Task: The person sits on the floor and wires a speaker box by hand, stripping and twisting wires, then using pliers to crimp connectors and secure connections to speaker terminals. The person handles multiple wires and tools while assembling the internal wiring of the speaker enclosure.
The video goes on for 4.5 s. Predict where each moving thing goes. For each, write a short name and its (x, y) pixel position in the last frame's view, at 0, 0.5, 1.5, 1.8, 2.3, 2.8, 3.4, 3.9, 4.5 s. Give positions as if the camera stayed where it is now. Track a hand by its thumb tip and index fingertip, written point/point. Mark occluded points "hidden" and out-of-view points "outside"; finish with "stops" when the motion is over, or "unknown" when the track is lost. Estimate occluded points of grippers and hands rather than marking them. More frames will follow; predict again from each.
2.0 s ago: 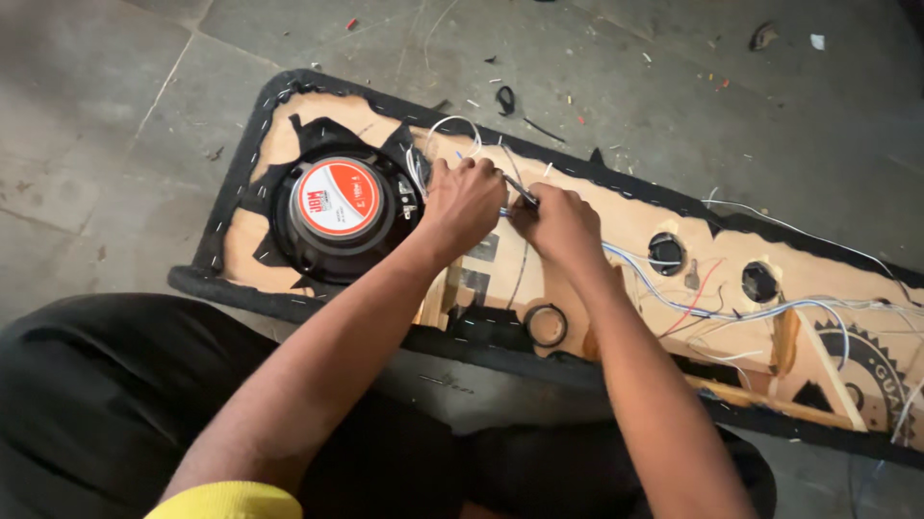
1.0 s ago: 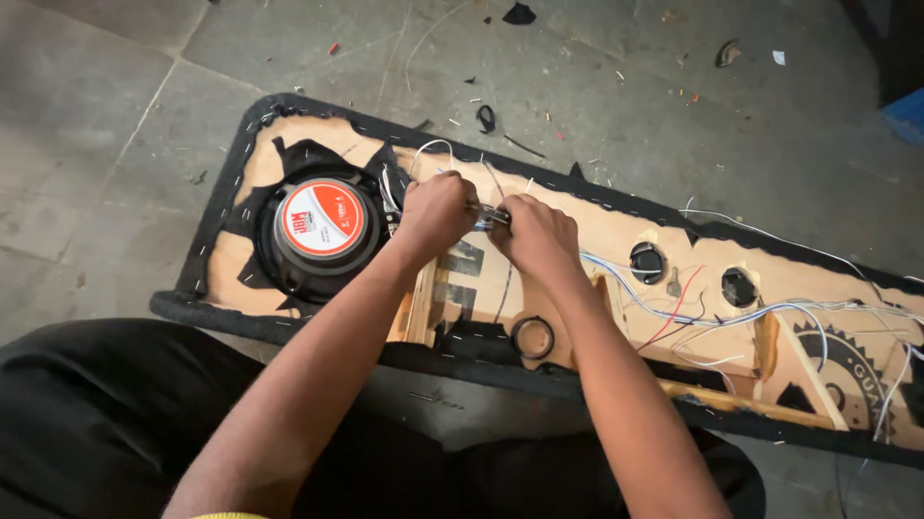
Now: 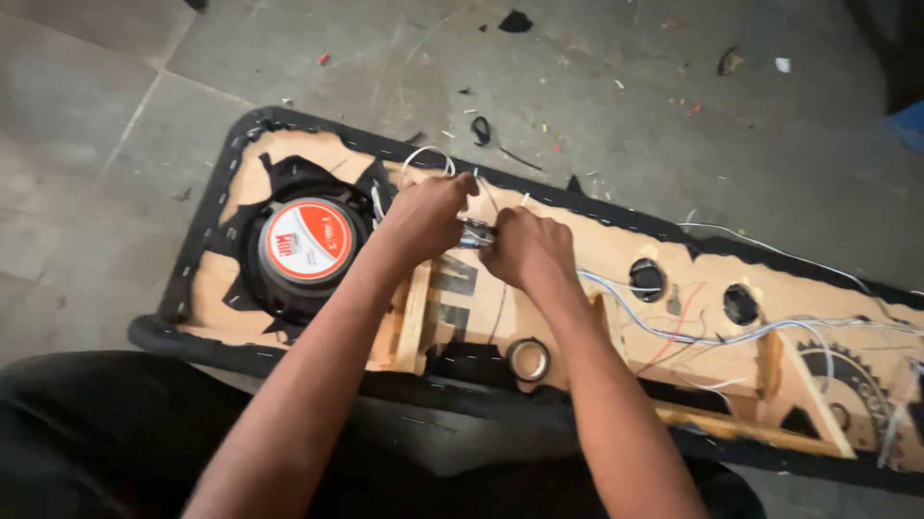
blue-handled wire stripper pliers: (482, 232) (518, 231) (558, 228) (648, 209) (644, 262) (646, 256) (650, 250) (655, 268) (747, 250)
blue and white wire bundle: (472, 242) (486, 236) (529, 240) (551, 248) (578, 250) (576, 256) (572, 254) (565, 244) (620, 234)
left hand: (453, 219)/(475, 193) (463, 224)/(473, 225) (504, 250)/(501, 242) (497, 234)/(506, 216) (504, 237)/(525, 234) (514, 239)/(522, 241) (513, 234)/(519, 236) (510, 229)/(518, 229) (574, 240)/(565, 234)
right hand: (490, 247)/(507, 242) (515, 243)/(535, 238) (554, 249)/(553, 238) (624, 220)/(626, 210) (643, 276)/(641, 265) (630, 273)/(645, 269) (644, 270)/(655, 265) (641, 285)/(648, 283) (747, 231)/(758, 227)

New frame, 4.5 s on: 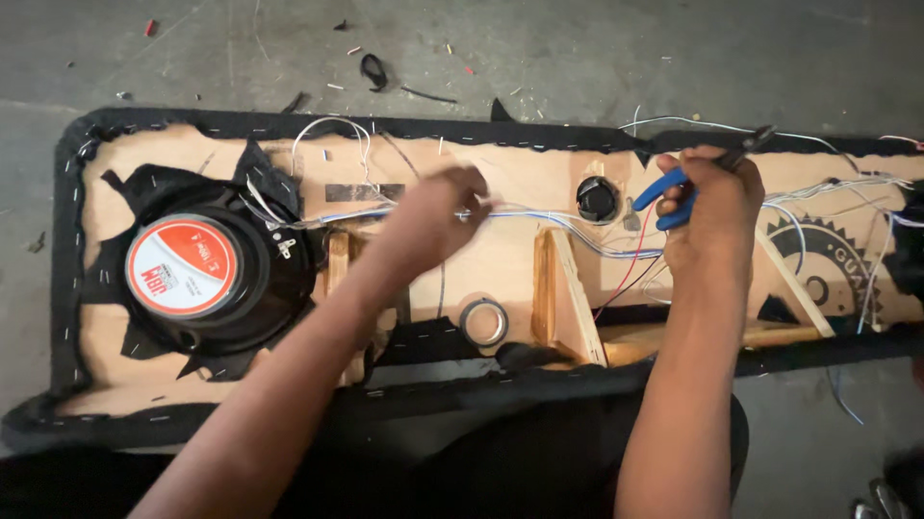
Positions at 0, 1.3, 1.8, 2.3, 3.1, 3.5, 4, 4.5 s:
blue-handled wire stripper pliers: (693, 176) (550, 231) (553, 229) (540, 239) (529, 265) stops
blue and white wire bundle: (513, 213) (470, 210) (470, 210) (470, 210) (513, 209) (490, 220) (489, 227) (466, 233)
left hand: (490, 207)/(480, 200) (497, 302)/(499, 245) (501, 312)/(512, 262) (492, 291)/(499, 267) (483, 258)/(494, 227) (488, 262)/(490, 226) (486, 258)/(493, 223) (536, 335)/(542, 318)
right hand: (689, 154)/(701, 148) (569, 207)/(561, 190) (576, 205)/(571, 195) (542, 253)/(543, 214) (552, 235)/(537, 222) (531, 226)/(531, 212) (530, 232)/(531, 218) (526, 232)/(532, 223)

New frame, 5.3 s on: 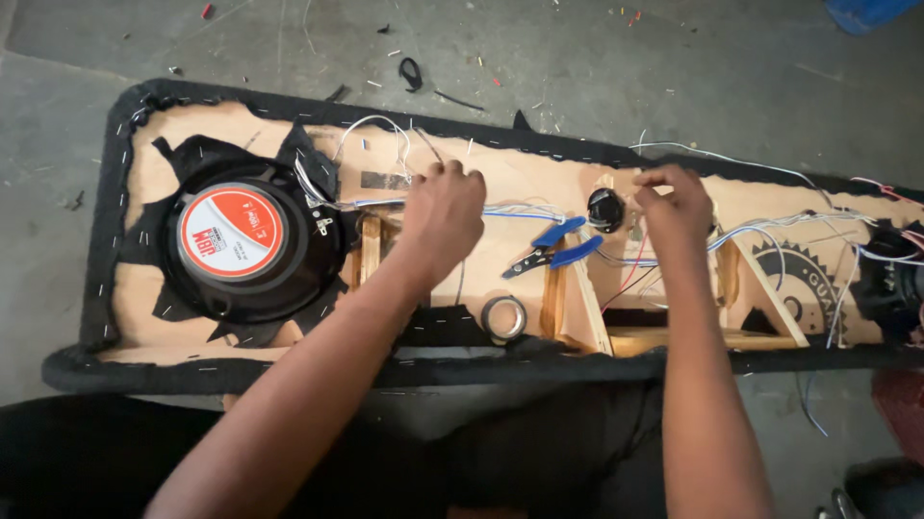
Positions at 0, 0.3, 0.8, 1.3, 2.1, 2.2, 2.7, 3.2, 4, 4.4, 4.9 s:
blue-handled wire stripper pliers: (553, 251) (553, 251) (553, 251) (560, 247) (512, 286) stops
blue and white wire bundle: (513, 212) (520, 211) (518, 212) (539, 210) (521, 208) (519, 208) (498, 205) (498, 206) (506, 206) (504, 201) (490, 206)
looped white wire: (374, 118) (374, 118) (374, 118) (374, 118) (374, 118) (374, 118) (374, 118) (374, 118) (377, 100) (360, 83) (380, 103)
left hand: (463, 205)/(468, 191) (467, 207)/(475, 197) (460, 209)/(469, 194) (529, 222)/(527, 198) (476, 180)/(468, 182) (406, 109)/(397, 115) (419, 174)/(386, 156) (395, 161)/(391, 160) (388, 149)/(390, 149) (368, 131)/(367, 126) (361, 115)/(352, 117)
right hand: (637, 191)/(638, 179) (594, 229)/(592, 215) (603, 217)/(609, 212) (587, 270)/(585, 257) (636, 216)/(638, 226) (635, 222)/(640, 227) (625, 228)/(632, 227) (645, 219)/(640, 220) (671, 204)/(665, 218) (562, 195)/(552, 184) (539, 209)/(535, 200)

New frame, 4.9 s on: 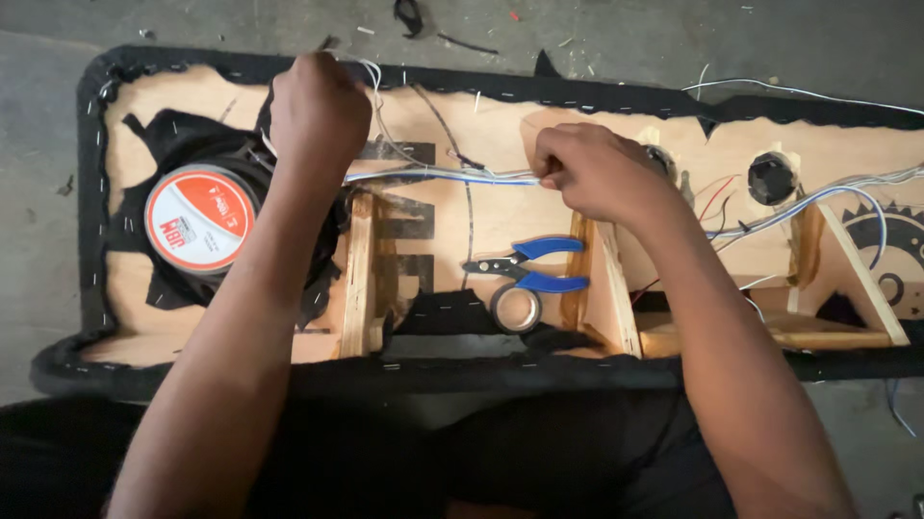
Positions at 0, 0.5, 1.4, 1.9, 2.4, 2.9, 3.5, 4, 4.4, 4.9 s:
blue and white wire bundle: (498, 179) (499, 183) (499, 189) (493, 186) (490, 184) (489, 187) (495, 199) (484, 187) (528, 187) (528, 187)
looped white wire: (368, 66) (366, 66) (348, 62) (348, 62) (348, 62) (341, 59) (340, 77) (349, 65) (357, 53) (363, 65)
left hand: (346, 81)/(338, 84) (299, 23)/(294, 33) outside/(244, 12) (389, 151)/(399, 149) (392, 162)/(398, 149) (392, 160)/(389, 126) (456, 205)/(453, 184) (298, 113)/(300, 109) (312, 111)/(312, 110) (302, 105)/(292, 99)
right hand: (556, 180)/(550, 170) (558, 181)/(549, 175) (553, 193)/(553, 179) (551, 190)/(552, 181) (546, 191)/(545, 178) (547, 193)/(542, 185) (518, 207)/(528, 191) (524, 203)/(534, 189) (693, 103)/(697, 90) (637, 202)/(641, 188)

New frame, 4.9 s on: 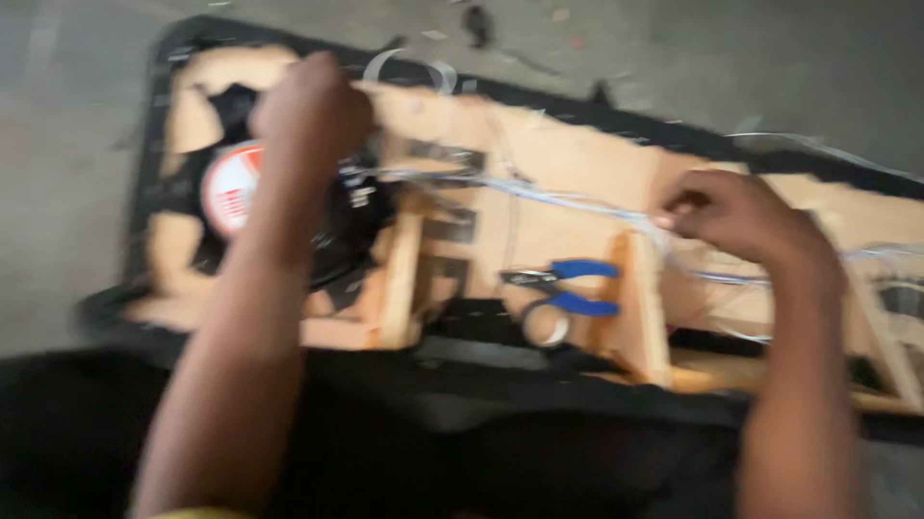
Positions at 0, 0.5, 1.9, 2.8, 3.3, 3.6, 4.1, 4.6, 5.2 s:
blue and white wire bundle: (556, 199) (551, 191) (402, 230) stops
looped white wire: (407, 55) (408, 49) (405, 59) (390, 58) (387, 58) (392, 59) (393, 66) (395, 71) (415, 96)
left hand: (343, 89)/(333, 82) (349, 103)/(348, 100) (366, 96)/(364, 94) (341, 84)/(342, 85) (339, 80)/(343, 84) (342, 84)/(344, 86) (338, 82)/(338, 79) (318, 64)/(317, 65) (417, 121)/(395, 111)
right hand: (663, 224)/(669, 210) (658, 207)/(673, 200) (398, 179)/(389, 167) (382, 166)/(381, 148) (377, 171)/(376, 151) (385, 167)/(371, 148) (369, 163)/(365, 136) (370, 183)/(369, 173) (427, 106)/(418, 90)

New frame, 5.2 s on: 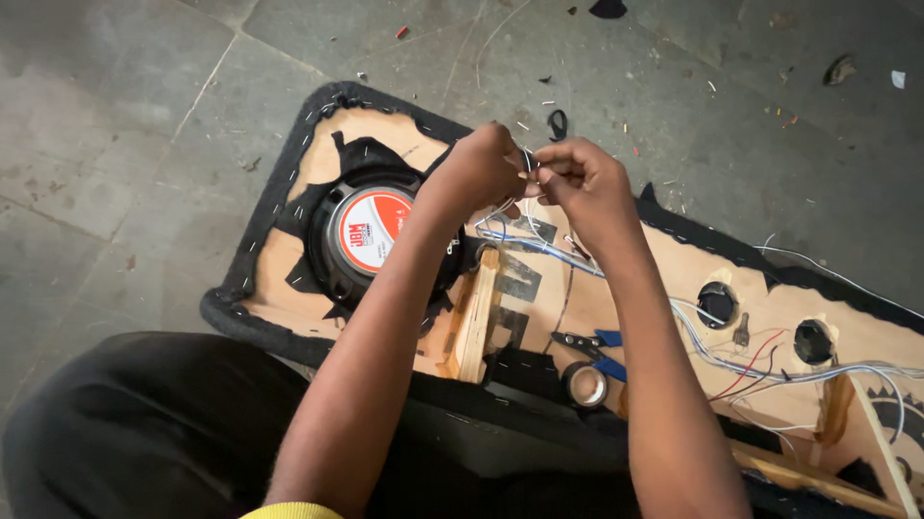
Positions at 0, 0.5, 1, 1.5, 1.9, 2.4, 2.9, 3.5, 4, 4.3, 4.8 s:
looped white wire: (527, 163) (528, 161) (527, 156) (516, 157) (506, 154) (510, 150) (518, 160) (518, 154) (522, 143) (588, 154) (588, 154)
left hand: (529, 184)/(510, 172) (509, 199)/(508, 182) (506, 165)/(515, 167) (503, 167)/(504, 166) (479, 177)/(483, 170) (485, 164)/(459, 132) (498, 180)/(509, 175) (498, 166)/(503, 162) (606, 153)/(598, 152) (694, 314)/(693, 300) (679, 258)/(670, 246)
right hand: (543, 174)/(536, 160) (518, 212)/(521, 202) (525, 178)/(523, 196) (512, 186)/(513, 179) (521, 159)/(514, 200) (497, 210)/(510, 189) (525, 192)/(526, 184) (584, 128)/(562, 163) outside outside outside

